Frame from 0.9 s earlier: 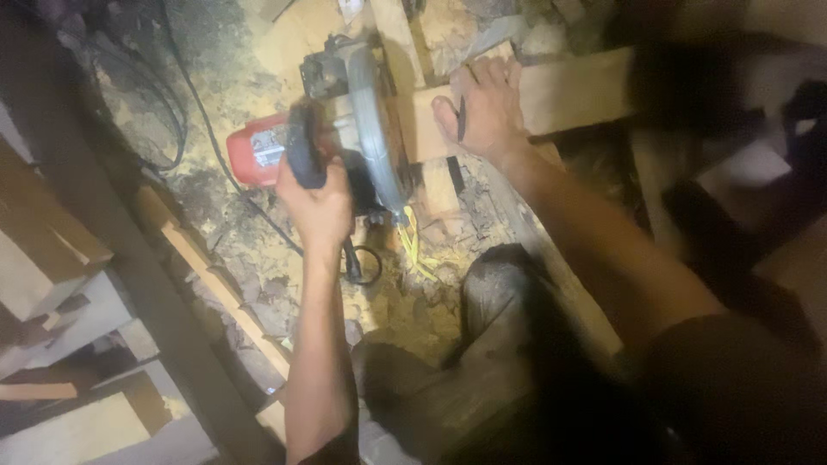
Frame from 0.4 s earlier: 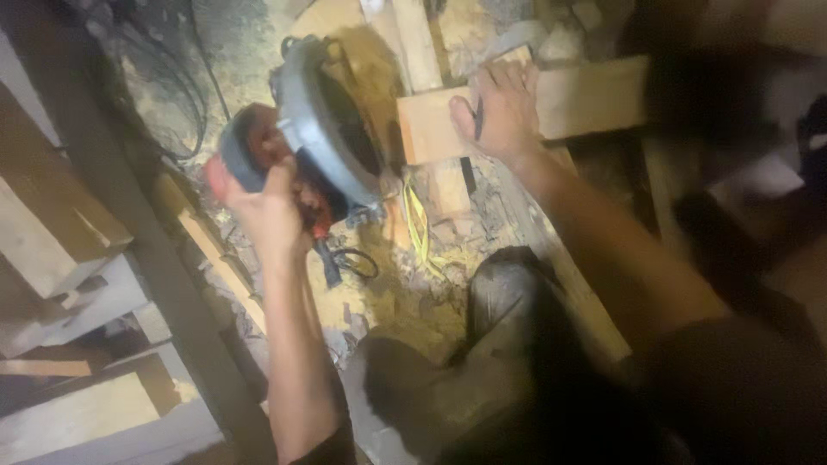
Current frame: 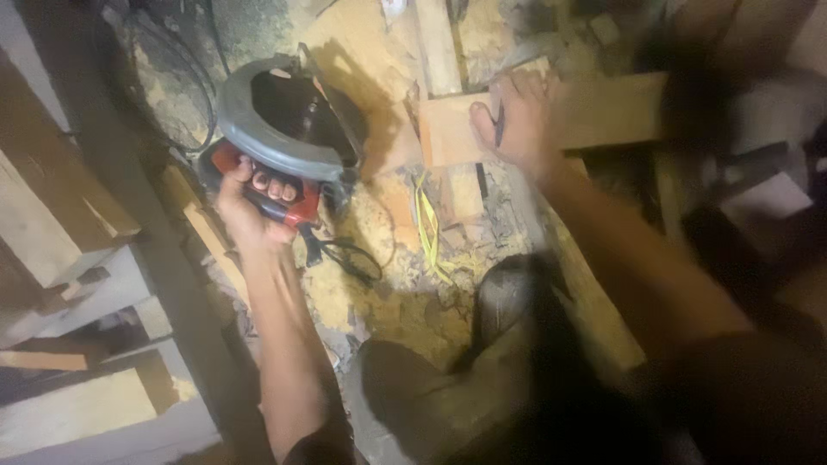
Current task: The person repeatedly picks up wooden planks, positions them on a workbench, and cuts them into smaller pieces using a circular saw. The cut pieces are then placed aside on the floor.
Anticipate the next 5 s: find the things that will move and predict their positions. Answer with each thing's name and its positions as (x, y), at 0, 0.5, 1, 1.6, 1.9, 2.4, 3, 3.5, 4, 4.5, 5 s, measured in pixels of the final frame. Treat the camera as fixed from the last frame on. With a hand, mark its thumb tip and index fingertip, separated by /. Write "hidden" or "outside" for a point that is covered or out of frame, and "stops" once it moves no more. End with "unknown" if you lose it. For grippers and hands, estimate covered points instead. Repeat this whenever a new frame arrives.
red and black circular saw: (282, 142) (250, 151) (234, 172) stops
small square wood block: (386, 139) (386, 139) (386, 139) (383, 141) (380, 210) outside outside hidden hidden hidden hidden
wide tan wooden plank: (545, 119) (542, 116) (539, 116) (534, 118) (521, 110) (489, 209) (489, 209) (489, 209) (489, 209) (511, 133) (535, 152)
dark pen: (499, 123) (505, 120) (500, 119) (494, 121) hidden hidden hidden hidden (499, 299) stops
left hand: (244, 161)/(247, 164) (196, 175)/(207, 172) (215, 254)/(227, 249) (391, 171)/(363, 111) (393, 242)/(345, 199) outside outside outside (425, 408)/(397, 364) (482, 184)/(484, 104) (517, 213)/(521, 145)
right hand: (478, 106)/(493, 90) (479, 107)/(493, 90) (477, 110)/(491, 92) (472, 109)/(482, 93) (461, 101)/(476, 86) (470, 258)/(481, 237) (478, 286)/(487, 259) (466, 281)/(475, 255) (486, 284)/(486, 277) stops

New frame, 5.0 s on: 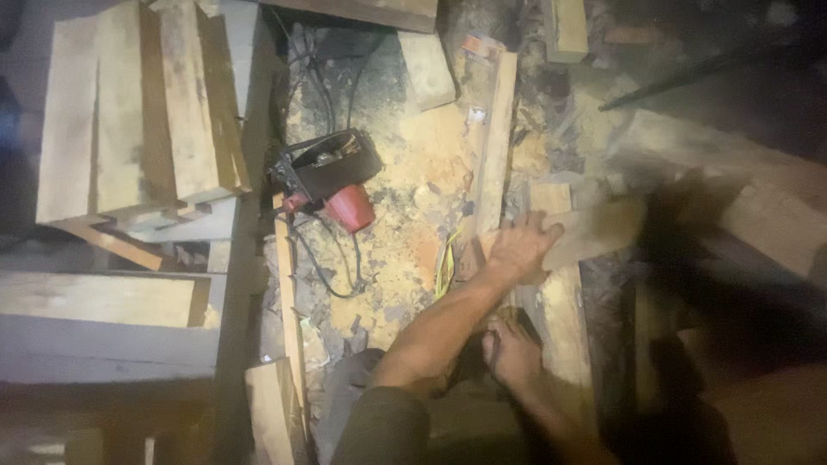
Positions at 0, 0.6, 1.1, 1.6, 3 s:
wide tan wooden plank: (569, 235) (435, 224) (164, 112) (170, 143) hidden
pale wooden plank: (90, 300) (90, 300) (90, 300) (90, 300) (150, 449)
dark pen: (494, 349) (492, 348) hidden hidden outside
left hand: (539, 278)/(559, 230) (393, 321)/(364, 255) (202, 141)/(149, 123) (221, 239)/(170, 230) outside/(246, 451)
right hand: (488, 335)/(492, 325) (486, 338)/(487, 328) (493, 337)/(491, 328) (494, 336)/(494, 332) outside/(370, 424)

